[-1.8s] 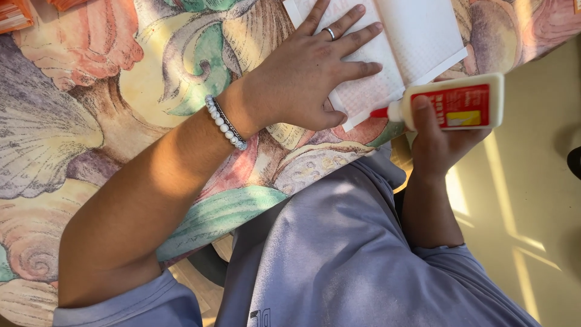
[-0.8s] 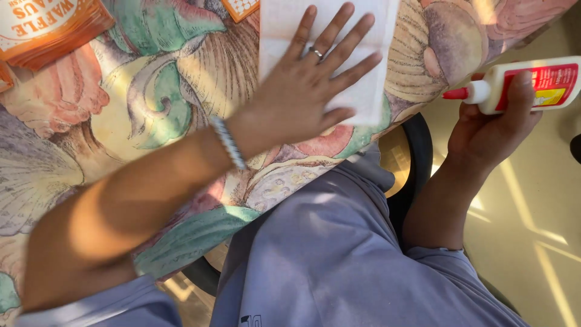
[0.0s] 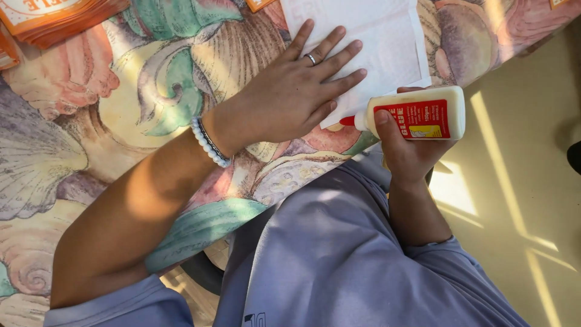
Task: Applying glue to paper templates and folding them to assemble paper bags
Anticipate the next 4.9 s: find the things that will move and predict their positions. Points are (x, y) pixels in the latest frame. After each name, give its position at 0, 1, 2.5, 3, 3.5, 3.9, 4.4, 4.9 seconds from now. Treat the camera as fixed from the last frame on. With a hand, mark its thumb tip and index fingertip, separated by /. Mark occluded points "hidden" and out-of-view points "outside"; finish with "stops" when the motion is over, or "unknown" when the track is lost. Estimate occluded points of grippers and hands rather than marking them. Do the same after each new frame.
white glue bottle with red nozzle: (411, 114) (399, 113) (479, 90) (493, 84) (497, 84) (500, 77) (499, 8) outside
orange and white paper bag template: (359, 32) (357, 34) (359, 37) (355, 37) (358, 38) (359, 37) (356, 37) (391, 31)
left hand: (342, 102)/(364, 71) (331, 110)/(356, 73) (328, 112)/(355, 74) (327, 111)/(354, 73) (327, 112)/(355, 72) (326, 112)/(354, 72) (322, 47)/outside (343, 18)/outside
right hand: (381, 108)/(416, 93) (398, 95)/(423, 91) (471, 74)/(487, 80) (485, 69)/(491, 83) (486, 71)/(504, 86) (492, 64)/(511, 80) outside (428, 7)/outside

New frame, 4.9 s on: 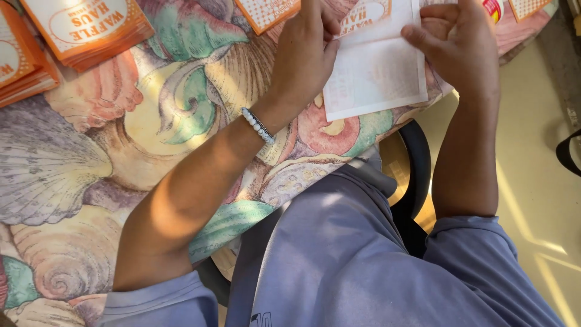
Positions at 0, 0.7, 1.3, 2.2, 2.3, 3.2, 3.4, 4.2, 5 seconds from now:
orange and white paper bag template: (374, 50) (342, 92) (319, 113) (364, 47) (360, 45) (364, 66) (357, 69) (347, 54) (367, 61)
left hand: (332, 41)/(331, 20) outside (313, 73)/(341, 72) (327, 53)/(314, 65) (330, 56)/(328, 54) (342, 39)/(344, 21) (331, 29)/(344, 21) (297, 10)/(305, 3) (314, 31)/(312, 28)
right hand: (405, 29)/(429, 9) (389, 54)/outside (368, 73)/(369, 55) (396, 52)/outside (377, 28)/outside (401, 37)/outside (401, 38)/outside (383, 95)/outside (401, 66)/(459, 3)

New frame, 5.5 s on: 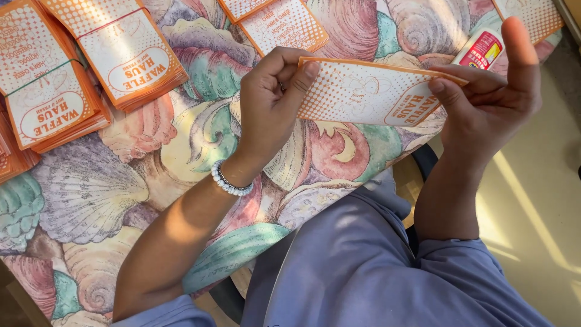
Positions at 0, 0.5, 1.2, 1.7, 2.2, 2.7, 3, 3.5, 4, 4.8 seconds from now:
orange and white paper bag template: (374, 93) (371, 98) (343, 116) (349, 111) (379, 110) (456, 35) outside outside (521, 12) (521, 12)
orange and white paper bag template: (283, 25) (283, 25) (283, 25) (283, 25) (283, 25) (283, 25) (283, 25) (283, 25) (286, 30) (334, 58)
left hand: (315, 66)/(313, 71) (313, 66)/(310, 78) (314, 153)/(327, 121) (301, 147)/(316, 127) (344, 202)/(364, 173) (326, 169)/(342, 146) (324, 166)/(341, 144) (325, 171)/(343, 147) (295, 79)/(279, 23) (327, 112)/(335, 101)
right hand: (433, 75)/(509, 29) (429, 70)/(499, 19) (343, 103)/(326, 93) (415, 72)/(405, 69) (412, 120)/(438, 95) unknown

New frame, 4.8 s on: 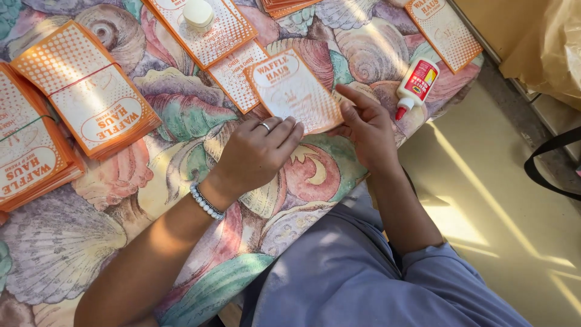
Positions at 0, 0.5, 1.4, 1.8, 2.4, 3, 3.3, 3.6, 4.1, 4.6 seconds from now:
white glue bottle with red nozzle: (418, 82) (418, 82) (418, 82) (420, 77) (404, 132) (359, 165) (367, 177) (366, 170) (366, 173) (366, 180)
orange and white paper bag template: (294, 94) (286, 105) (308, 107) (316, 117) (313, 123) (315, 122) (314, 129) stops
left hand: (294, 140)/(301, 129) (305, 145)/(311, 129) (295, 159)/(282, 156) (316, 154)/(322, 126) (307, 166)/(328, 129) (306, 187)/(334, 124) (303, 186)/(335, 120) (307, 187)/(337, 120) (302, 187)/(334, 119) (301, 187)/(333, 119)
right hand: (343, 106)/(337, 88) (312, 155)/(322, 117) (373, 92)/(379, 82) (407, 76)/(438, 71) (393, 135)/(405, 112) (333, 176)/(351, 163) (345, 180)/(362, 166) (346, 171)/(374, 163) (345, 172)/(371, 162) (345, 177)/(374, 172)

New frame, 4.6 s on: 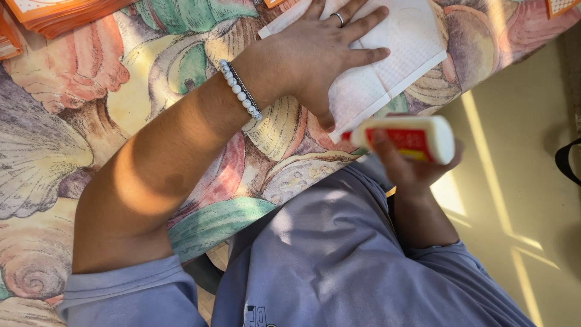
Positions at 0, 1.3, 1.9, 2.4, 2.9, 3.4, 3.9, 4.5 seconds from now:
white glue bottle with red nozzle: (404, 139) (500, 97) (537, 78) (463, 109) (414, 141) (405, 147) (411, 146) (424, 140)
orange and white paper bag template: (363, 59) (366, 59) (374, 66) (396, 45) (380, 54) (378, 63) (377, 55) (375, 54)
left hand: (324, 132)/(387, 49) (334, 134)/(393, 49) (392, 123)/(414, 67) (404, 52)/(431, 5) (385, 63)/(400, 19) (363, 118)/(390, 78) (359, 130)/(391, 78) (359, 130)/(391, 77)
right hand: (379, 130)/(415, 131) (493, 81)/(523, 91) (561, 79)/(530, 65) (440, 95)/(475, 98) (383, 139)/(438, 135) (382, 136)/(430, 135) (391, 136)/(452, 145) (406, 131)/(457, 143)

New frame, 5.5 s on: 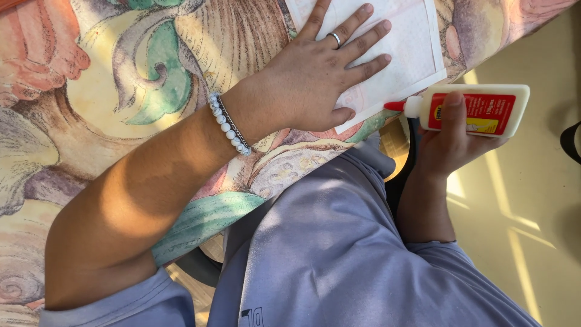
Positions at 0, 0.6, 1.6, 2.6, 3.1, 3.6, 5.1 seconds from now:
white glue bottle with red nozzle: (470, 111) (518, 87) (545, 8) outside stops
orange and white paper bag template: (372, 36) (374, 30) (368, 31) (358, 82) (373, 82) (429, 131) (384, 110)
left hand: (352, 114)/(389, 56) (351, 116)/(390, 57) (349, 118)/(388, 58) (275, 138)/(300, 130) (324, 83)/(327, 34) (349, 112)/(356, 102) (381, 59)/(383, 49)
right hand: (461, 92)/(498, 105) (507, 70)/(520, 87) outside (461, 10)/outside (462, 109)/(478, 45) (462, 95)/(530, 28) (430, 72)/outside

